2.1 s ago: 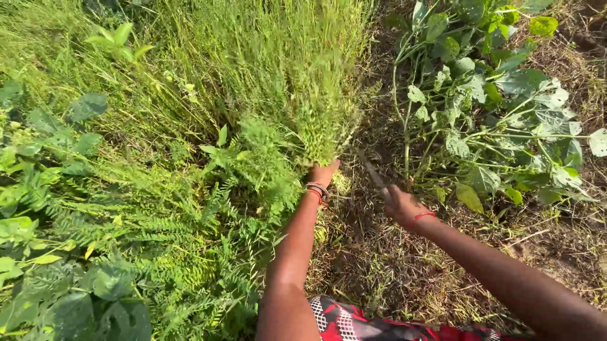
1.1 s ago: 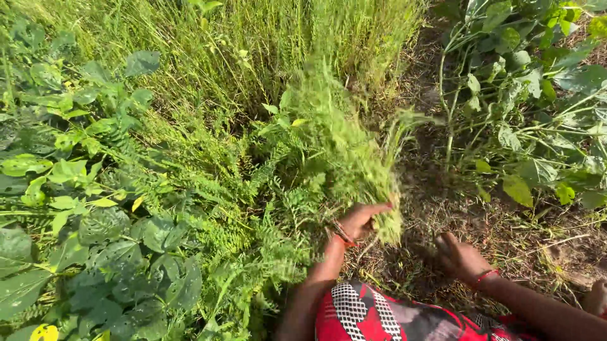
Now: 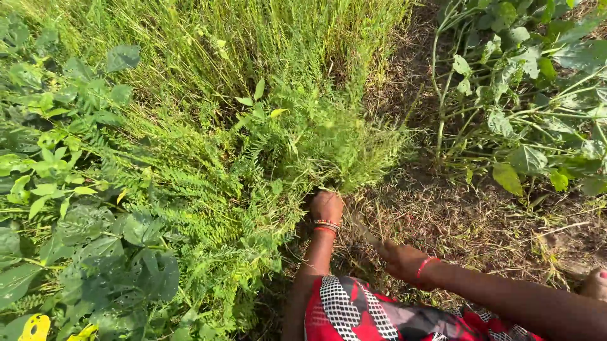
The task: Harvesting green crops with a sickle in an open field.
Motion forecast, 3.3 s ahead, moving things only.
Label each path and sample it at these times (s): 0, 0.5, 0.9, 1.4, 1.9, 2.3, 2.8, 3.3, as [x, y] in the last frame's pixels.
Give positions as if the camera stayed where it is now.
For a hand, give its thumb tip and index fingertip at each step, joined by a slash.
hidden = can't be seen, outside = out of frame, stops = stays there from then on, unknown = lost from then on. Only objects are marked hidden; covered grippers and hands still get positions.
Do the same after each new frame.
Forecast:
sickle with wooden handle: [366, 234] [369, 191] [390, 192] [418, 193] [377, 184] [393, 237] [358, 181] [364, 233]
bundle of green crop stalks: [346, 152] [328, 138] [339, 138] [351, 135] [369, 113] [327, 125] [321, 118] [324, 126]
left hand: [331, 197]/[328, 202] [341, 179]/[326, 197] [342, 180]/[337, 184] [366, 180]/[353, 186] [369, 155]/[362, 165] [328, 168]/[328, 165] [332, 165]/[326, 174] [308, 155]/[300, 146]
right hand: [390, 271]/[380, 254] [386, 223]/[390, 211] [361, 210]/[361, 202] [426, 228]/[433, 219] [383, 200]/[385, 190] [419, 262]/[413, 245] [367, 200]/[368, 190] [388, 252]/[388, 245]

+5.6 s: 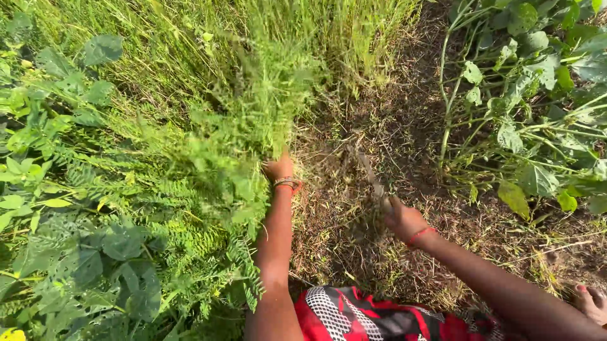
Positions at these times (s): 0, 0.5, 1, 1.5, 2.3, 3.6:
sickle with wooden handle: [370, 176] [327, 173] [381, 182] [353, 213] [347, 136] [339, 193]
bundle of green crop stalks: [266, 109] [303, 109] [259, 99] [279, 64] [326, 75] [281, 105]
left hand: [288, 151]/[283, 142] [318, 148]/[306, 154] [296, 135]/[293, 143] [290, 111]/[289, 119] [335, 120]/[329, 127] [295, 146]/[290, 157]
right hand: [381, 219]/[387, 206] [334, 187]/[335, 182] [383, 221]/[388, 216] [382, 247]/[384, 240] [352, 156]/[354, 149] [360, 214]/[356, 198]

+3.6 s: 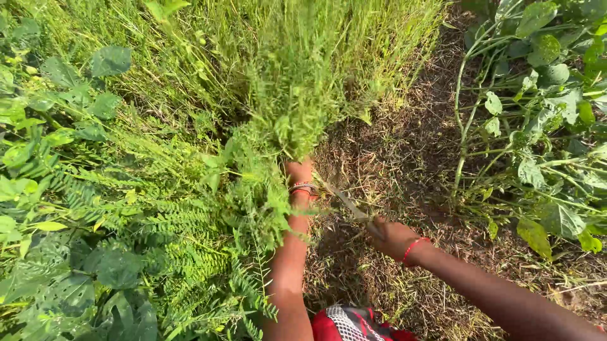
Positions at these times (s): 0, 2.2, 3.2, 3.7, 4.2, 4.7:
sickle with wooden handle: [351, 207] [395, 145] [397, 171] [385, 172] [358, 174] [381, 196]
bundle of green crop stalks: [294, 109] [326, 117] outside [476, 20] stops
bundle of green crop stalks: hidden hidden hidden hidden [265, 180] [271, 162]
left hand: [306, 152]/[300, 163] [353, 204]/[337, 215] outside [429, 70]/[403, 65] [323, 224]/[326, 223] [293, 197]/[284, 194]
right hand: [372, 231]/[368, 213] [438, 136]/[421, 129] [438, 171]/[429, 166] [430, 167]/[416, 163] [396, 177]/[394, 168] [420, 197]/[408, 187]

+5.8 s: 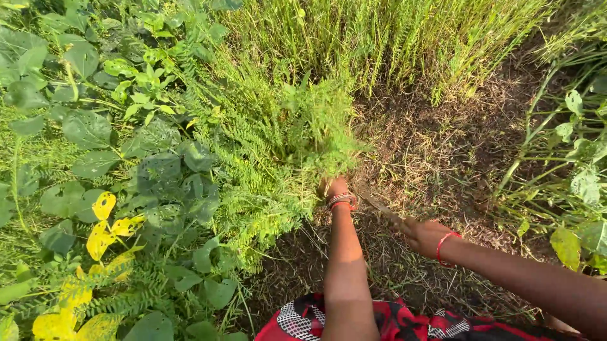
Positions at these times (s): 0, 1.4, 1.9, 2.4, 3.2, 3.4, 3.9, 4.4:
sickle with wooden handle: [379, 207] [391, 167] [348, 180] [369, 202] [359, 163] [356, 158] [349, 157] [417, 162]
bundle of green crop stalks: [327, 137] [300, 143] [302, 147] [290, 141] [329, 130] [316, 130] [285, 142] [316, 171]
left hand: [337, 181]/[335, 185] [326, 169]/[327, 177] [319, 182]/[325, 170] [312, 171]/[316, 165] [346, 148]/[337, 138] [340, 154]/[334, 154] [318, 160]/[325, 175] [376, 180]/[373, 181]
right hand: [410, 239]/[411, 228] [407, 205]/[413, 194] [364, 198]/[364, 189] [395, 231]/[387, 217] [361, 167]/[365, 160] [365, 170]/[370, 161] [367, 170]/[359, 158] [431, 190]/[432, 177]

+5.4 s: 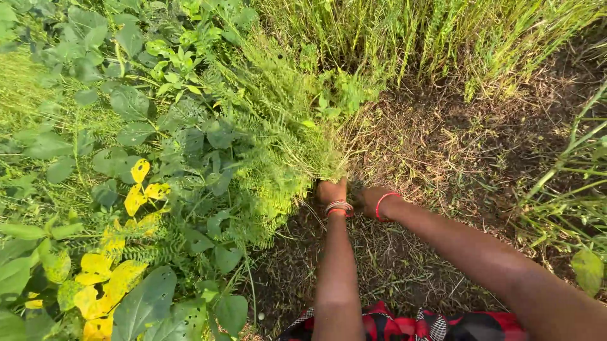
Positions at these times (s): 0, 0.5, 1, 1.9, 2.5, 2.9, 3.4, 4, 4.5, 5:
sickle with wooden handle: [355, 189] [374, 219] [360, 164] [370, 152] [333, 157] [374, 184] [367, 178] [384, 207] [367, 189] [337, 185]
bundle of green crop stalks: [303, 142] [314, 129] [292, 134] [281, 137] [287, 127] [298, 131] [285, 134] [329, 155] [311, 144] [336, 125]
left hand: [346, 177]/[337, 190] [331, 174]/[325, 181] [329, 161]/[320, 175] [311, 158]/[313, 172] [321, 152]/[311, 161] [342, 157]/[337, 162] [300, 195]/[286, 193] [337, 212]/[328, 220] [313, 190]/[295, 200] [330, 178]/[327, 183]
right hand: [365, 212]/[361, 196] [402, 236]/[398, 224] [373, 190]/[376, 178] [382, 185]/[389, 176] [342, 181]/[342, 170] [392, 205]/[385, 187] [384, 197]/[384, 184] [397, 228]/[399, 207] [389, 219]/[393, 204] [354, 202]/[354, 192]

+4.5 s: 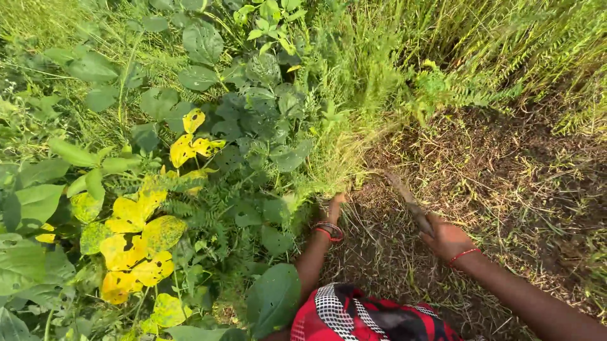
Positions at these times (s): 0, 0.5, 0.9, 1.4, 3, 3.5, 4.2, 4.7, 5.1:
sickle with wooden handle: [408, 197] [376, 186] [390, 211] [372, 180] [435, 229] [435, 229] [435, 229] [429, 222] [403, 195]
bundle of green crop stalks: [349, 142] [379, 129] [346, 149] [356, 126] [397, 179] outside hidden hidden hidden
left hand: [341, 188]/[319, 195] [360, 181]/[356, 185] [345, 182]/[331, 188] [357, 166]/[339, 168] [439, 246]/[447, 223] [420, 245]/[422, 233] [331, 182]/[331, 163] [331, 158]/[324, 150] [355, 209]/[350, 217]
right hand: [420, 234]/[428, 220] [385, 209]/[388, 198] [400, 235]/[405, 221] [383, 211]/[385, 193] [462, 191]/[465, 185] outside [453, 252]/[436, 222] [456, 242]/[453, 223] [426, 224]/[427, 209]

